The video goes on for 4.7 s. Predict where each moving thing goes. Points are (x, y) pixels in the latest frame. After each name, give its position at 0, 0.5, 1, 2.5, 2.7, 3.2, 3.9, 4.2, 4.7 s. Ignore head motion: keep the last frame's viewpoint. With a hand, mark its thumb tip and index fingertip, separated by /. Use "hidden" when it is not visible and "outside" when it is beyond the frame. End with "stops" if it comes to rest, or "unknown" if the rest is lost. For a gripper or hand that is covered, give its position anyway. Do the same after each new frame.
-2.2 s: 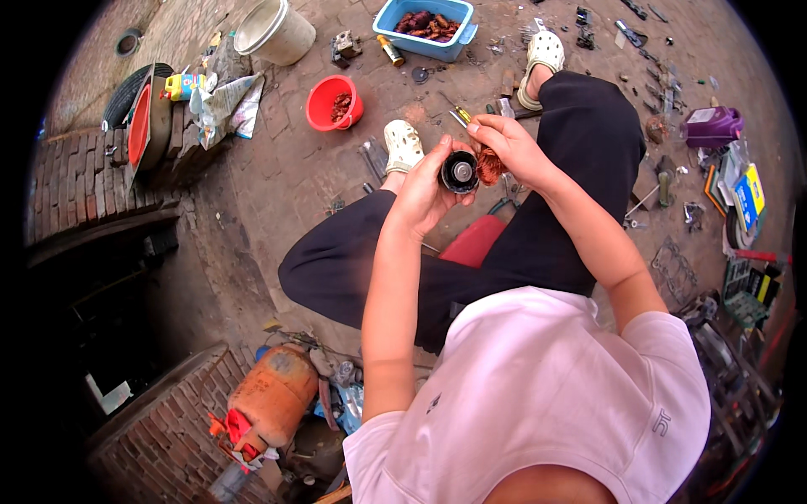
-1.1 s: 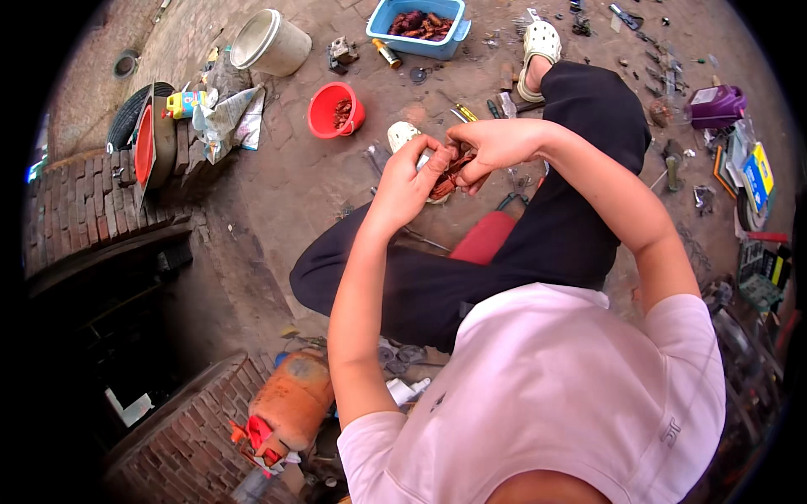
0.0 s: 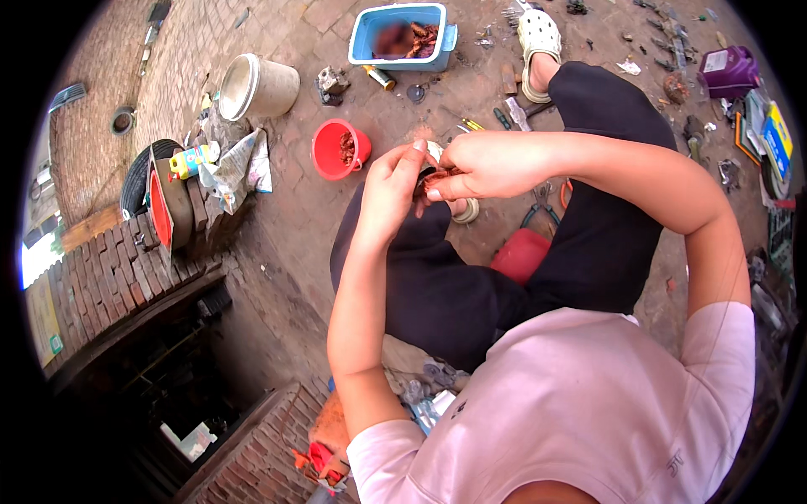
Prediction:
round black and silver motor housing: (424, 180) (396, 173) (382, 170) (360, 172) (376, 166) (350, 170) (298, 200) (333, 199) (359, 159)
copper wire bundle: (438, 180) (425, 172) (423, 166) (400, 140) (395, 168) (410, 233) (408, 137) (401, 178) (381, 106)
left hand: (416, 138)/(436, 165) (385, 142)/(401, 166) (367, 143)/(389, 167) (329, 148)/(385, 157) (351, 147)/(387, 152) (315, 156)/(356, 149) (276, 213)/(286, 174) (351, 206)/(327, 159) (375, 147)/(355, 137)
right hand: (427, 196)/(461, 195) (416, 188)/(449, 187) (409, 177)/(445, 185) (373, 137)/(398, 167) (384, 200)/(406, 193) (406, 254)/(405, 229) (402, 159)/(422, 134) (413, 183)/(417, 164) (372, 130)/(394, 104)

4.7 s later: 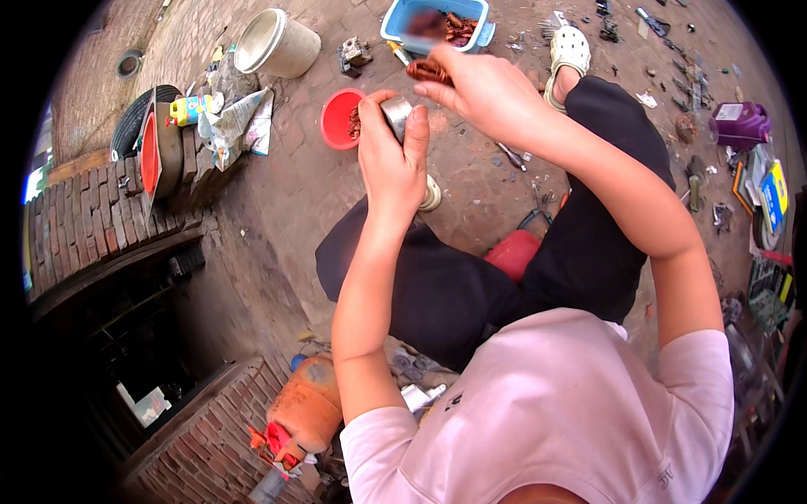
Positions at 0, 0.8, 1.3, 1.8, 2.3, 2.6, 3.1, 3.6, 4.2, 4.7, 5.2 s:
round black and silver motor housing: (396, 118) (372, 136) (379, 132) (381, 138) (380, 136) (382, 135) (382, 143) (395, 137) (381, 112) (359, 158) (373, 159)
copper wire bundle: (429, 72) (425, 230) (445, 76) (408, 174) (396, 168) (398, 166) (399, 121) (409, 110) (389, 122) (362, 182) (367, 183)
left hand: (418, 109)/(394, 96) (339, 112)/(379, 118) (391, 120)/(389, 120) (394, 130)/(390, 124) (351, 115)/(385, 116) (349, 110)/(387, 117) (357, 107)/(413, 125) (352, 109)/(415, 137) (348, 110)/(396, 102) (332, 147)/(368, 155) (343, 142)/(387, 150)
right hand: (416, 92)/(441, 74) (449, 217)/(452, 196) (433, 91)/(447, 90) (430, 165)/(423, 152) (418, 160)/(414, 150) (417, 159)/(414, 146) (397, 142)/(407, 139) (402, 116)/(410, 139) (394, 138)/(399, 116) (414, 203)/(416, 168) (571, 201)/(587, 209)

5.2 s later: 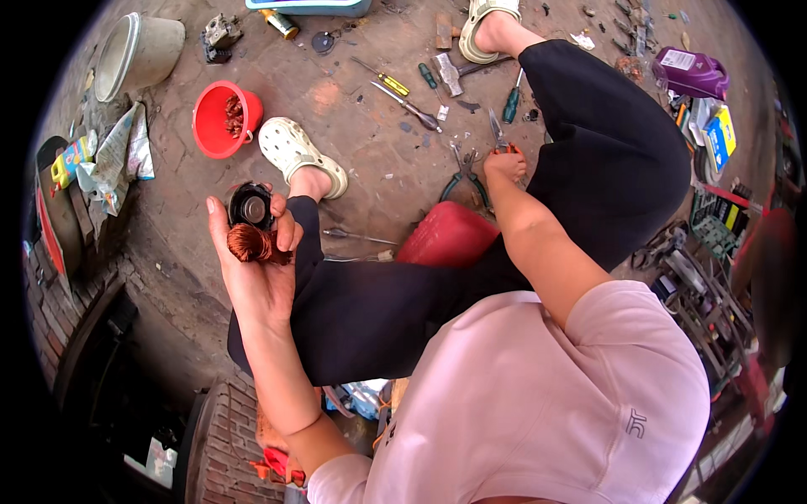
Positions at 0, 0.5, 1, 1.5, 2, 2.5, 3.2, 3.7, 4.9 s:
round black and silver motor housing: (252, 208) (250, 207) (245, 207) (237, 207) (232, 215) (237, 213) (244, 207) (238, 196) (240, 201)
copper wire bundle: (255, 244) (252, 247) (248, 245) (242, 245) (236, 256) (240, 252) (247, 248) (245, 237) (233, 240)
teal-handled long-nose pliers: (464, 173) (461, 170) (447, 158) (412, 169) (412, 164) (423, 165) (432, 153) (418, 171) (337, 354)
left hand: (207, 201)/(266, 187) (207, 202)/(266, 187) (200, 203)/(259, 184) (194, 205)/(254, 183) (188, 213)/(249, 187) (193, 208)/(251, 187) (198, 201)/(260, 184) (194, 195)/(255, 176) (180, 188)/(261, 181)
right hand: (496, 151)/(514, 157) (453, 174)/(483, 176) (434, 167)/(452, 164) (414, 181)/(430, 166) (412, 190)/(434, 164) (421, 192)/(437, 158) (422, 166)/(434, 162) (416, 146)/(405, 162) (396, 206)/(382, 209)

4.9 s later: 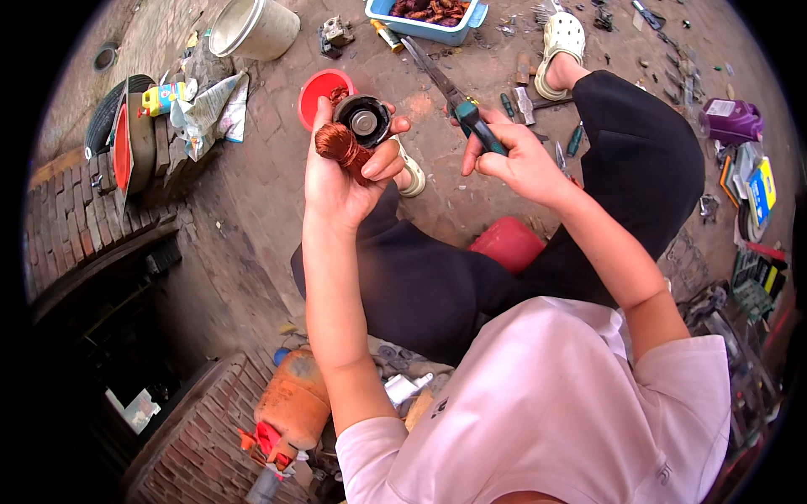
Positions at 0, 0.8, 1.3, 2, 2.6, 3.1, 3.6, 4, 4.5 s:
round black and silver motor housing: (362, 122) (353, 111) (355, 123) (357, 117) (355, 120) (338, 116) (345, 115) (354, 121) (342, 123)
copper wire bundle: (344, 150) (327, 134) (331, 145) (346, 149) (353, 180) (337, 179) (348, 178) (357, 183) (352, 186)
teal-handled long-nose pliers: (462, 108) (450, 136) (458, 143) (443, 170) (433, 168) (436, 166) (441, 155) (439, 156) (434, 170)
left hand: (316, 100)/(386, 109) (324, 104)/(372, 110) (320, 112)/(373, 118) (322, 114)/(379, 99) (319, 120)/(374, 102) (311, 116)/(370, 105) (309, 116)/(370, 106) (315, 117)/(378, 103) (299, 113)/(368, 114)
right hand: (477, 166)/(465, 167) (481, 190)/(472, 200) (500, 192)/(491, 203) (484, 208)/(473, 221) (467, 206)/(458, 220) (470, 205)/(468, 225) (473, 187)/(476, 220) (470, 184)/(472, 220) (454, 203)/(459, 198)

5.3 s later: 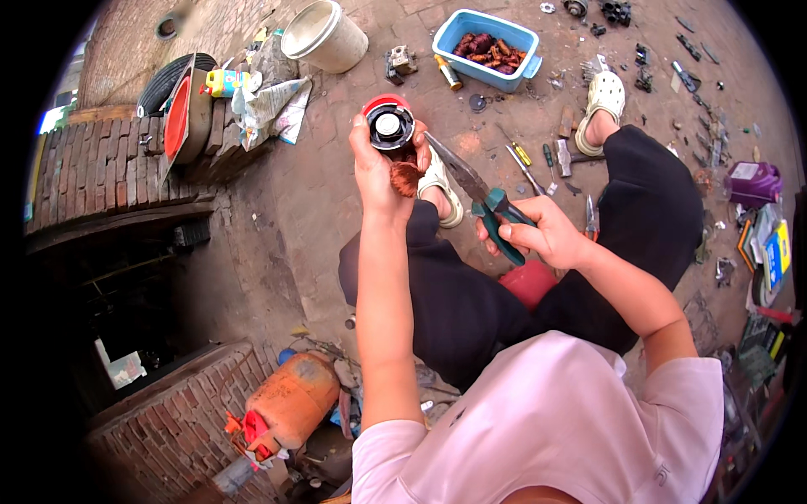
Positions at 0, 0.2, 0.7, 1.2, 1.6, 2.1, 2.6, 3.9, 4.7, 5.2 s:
round black and silver motor housing: (388, 127) (401, 123) (395, 138) (385, 143) (401, 143) (391, 130) (422, 89) (401, 123) (425, 132) (427, 132)
copper wire bundle: (405, 175) (416, 181) (414, 195) (406, 197) (410, 198) (421, 195) (461, 157) (423, 185) (435, 192) (437, 193)
teal-handled long-nose pliers: (489, 205) (497, 192) (487, 196) (483, 198) (481, 201) (475, 212) (512, 142) (530, 169) (506, 184) (506, 187)
left hand: (353, 117)/(407, 111) (364, 118)/(412, 96) (376, 145)/(404, 101) (371, 159)/(398, 109) (392, 155)/(409, 116) (340, 126)/(410, 104) (369, 90)/(448, 67) (373, 108)/(406, 117) (404, 109)/(429, 122) (412, 111)/(428, 119)
right hand: (500, 233)/(487, 236) (503, 228)/(496, 224) (497, 231)/(501, 220) (494, 239)/(510, 224) (495, 234)/(494, 223) (481, 236)/(466, 235) (533, 168)/(554, 218) (544, 199)/(533, 194) (525, 196)/(558, 223) (525, 197)/(559, 229)

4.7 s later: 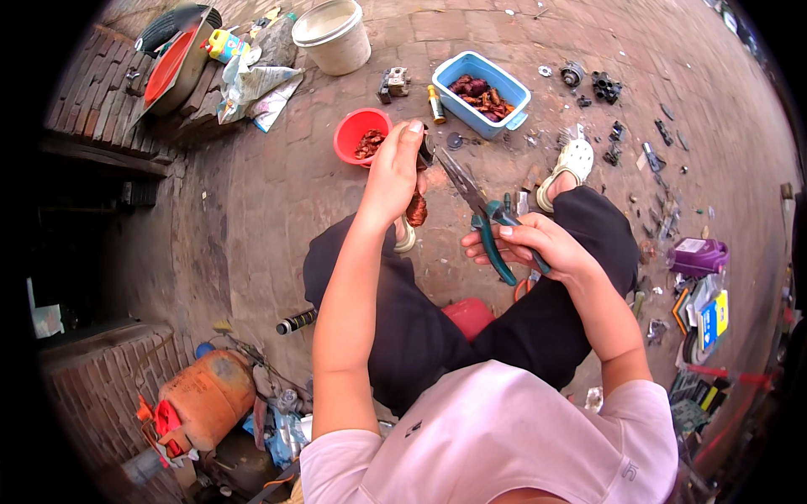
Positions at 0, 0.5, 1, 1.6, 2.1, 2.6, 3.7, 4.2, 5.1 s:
round black and silver motor housing: (422, 150) (424, 151) (425, 144) (409, 141) (424, 145) (413, 168) (411, 170) (406, 181) (426, 187)
copper wire bundle: (416, 208) (417, 209) (424, 203) (407, 204) (417, 207) (391, 223) (385, 222) (379, 230) (398, 236)
teal-handled long-nose pliers: (487, 214) (486, 217) (483, 223) (503, 218) (508, 230) (513, 206) (489, 223) (485, 227) (497, 248)
left hand: (414, 123)/(427, 142) (420, 127)/(427, 139) (413, 117)/(427, 148) (391, 122)/(411, 130) (411, 131)/(424, 129) (380, 128)/(437, 166) (384, 123)/(436, 168) (384, 134)/(427, 180) (410, 137)/(452, 189)
right hand: (502, 228)/(526, 258) (502, 230)/(526, 263) (485, 245)/(473, 251) (497, 246)/(490, 243) (506, 264)/(494, 260) (515, 235)/(492, 228) (493, 261)/(498, 259) (492, 261)/(507, 252) (498, 276)/(492, 272)

